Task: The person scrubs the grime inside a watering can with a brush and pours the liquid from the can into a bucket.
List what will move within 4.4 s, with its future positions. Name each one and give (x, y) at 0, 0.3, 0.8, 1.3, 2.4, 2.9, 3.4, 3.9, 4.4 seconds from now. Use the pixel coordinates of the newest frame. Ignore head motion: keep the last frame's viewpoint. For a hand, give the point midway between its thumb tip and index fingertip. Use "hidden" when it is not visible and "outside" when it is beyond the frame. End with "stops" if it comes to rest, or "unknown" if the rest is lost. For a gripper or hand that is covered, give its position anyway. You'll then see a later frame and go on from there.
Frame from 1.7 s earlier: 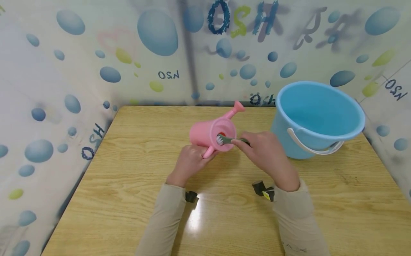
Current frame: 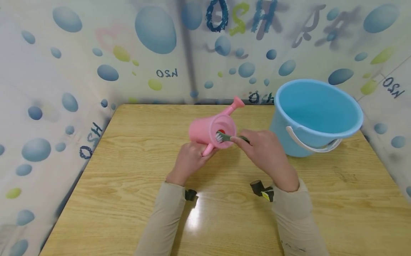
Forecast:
pink watering can: (213, 131) (214, 131) (211, 130) (204, 130) (206, 129) (196, 125) (195, 125) (200, 126) (202, 125)
green scrub brush with white bristles: (232, 139) (231, 138) (226, 137) (231, 129) (234, 124) (256, 112) (264, 110) (266, 112) (266, 117)
left hand: (207, 155) (207, 155) (205, 154) (200, 153) (201, 152) (191, 150) (191, 149) (193, 150) (194, 151)
right hand: (236, 145) (234, 145) (226, 143) (238, 129) (240, 125) (266, 115) (275, 114) (275, 118) (272, 125)

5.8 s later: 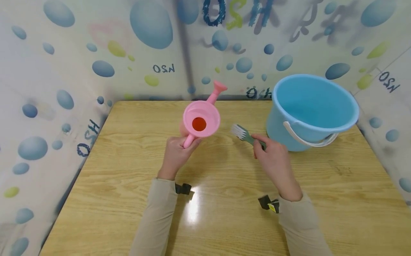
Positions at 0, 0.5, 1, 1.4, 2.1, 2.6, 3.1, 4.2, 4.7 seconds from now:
green scrub brush with white bristles: (250, 139) (252, 141) (252, 142) (253, 145) (253, 145) (249, 147) (245, 150) (243, 154) (243, 154)
right hand: (250, 138) (252, 141) (252, 142) (252, 144) (252, 146) (247, 156) (244, 163) (243, 168) (244, 163)

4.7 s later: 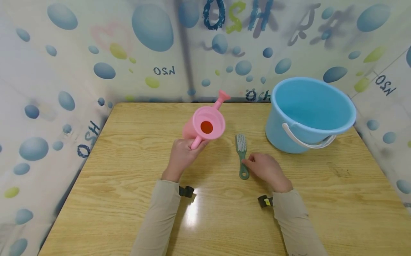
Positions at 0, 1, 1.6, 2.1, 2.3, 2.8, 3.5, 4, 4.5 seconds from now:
pink watering can: (205, 124) (210, 126) (214, 126) (214, 125) (213, 124) (214, 125) (216, 118) (220, 113) (227, 108)
left hand: (197, 150) (200, 151) (205, 151) (206, 151) (206, 150) (208, 150) (218, 141) (224, 136) (232, 129)
right hand: (243, 165) (274, 132) (357, 118) (356, 117) (350, 115) (344, 114) stops

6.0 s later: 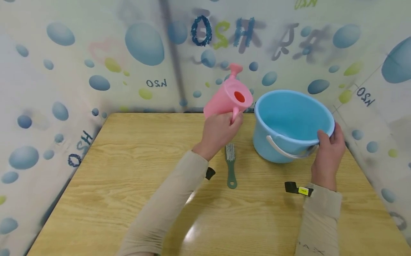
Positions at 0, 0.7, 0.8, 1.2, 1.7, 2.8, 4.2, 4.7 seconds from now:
pink watering can: (228, 100) (236, 98) (237, 98) (241, 97) (242, 98) (250, 94) (259, 93) (263, 94)
left hand: (231, 122) (240, 121) (241, 121) (244, 121) (246, 121) (256, 118) (256, 120) (254, 121)

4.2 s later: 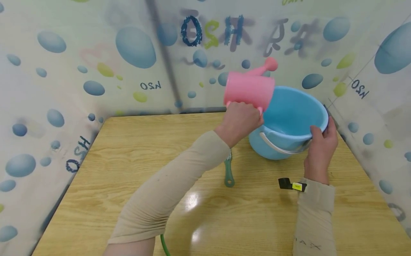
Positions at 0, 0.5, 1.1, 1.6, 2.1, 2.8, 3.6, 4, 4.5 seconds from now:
pink watering can: (249, 90) (253, 91) (256, 91) (258, 92) (259, 92) (260, 93) stops
left hand: (248, 118) (246, 119) (245, 120) (248, 123) (251, 124) stops

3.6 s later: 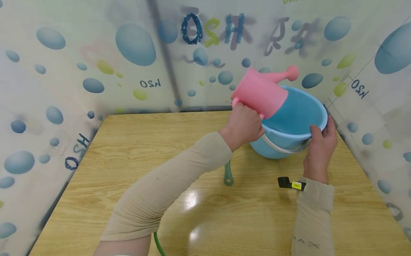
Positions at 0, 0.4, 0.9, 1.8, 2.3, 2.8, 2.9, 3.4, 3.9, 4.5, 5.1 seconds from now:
pink watering can: (261, 93) (261, 94) (262, 94) (262, 95) (262, 96) (262, 96) (262, 97) (260, 98) (261, 98) (254, 98) (245, 99)

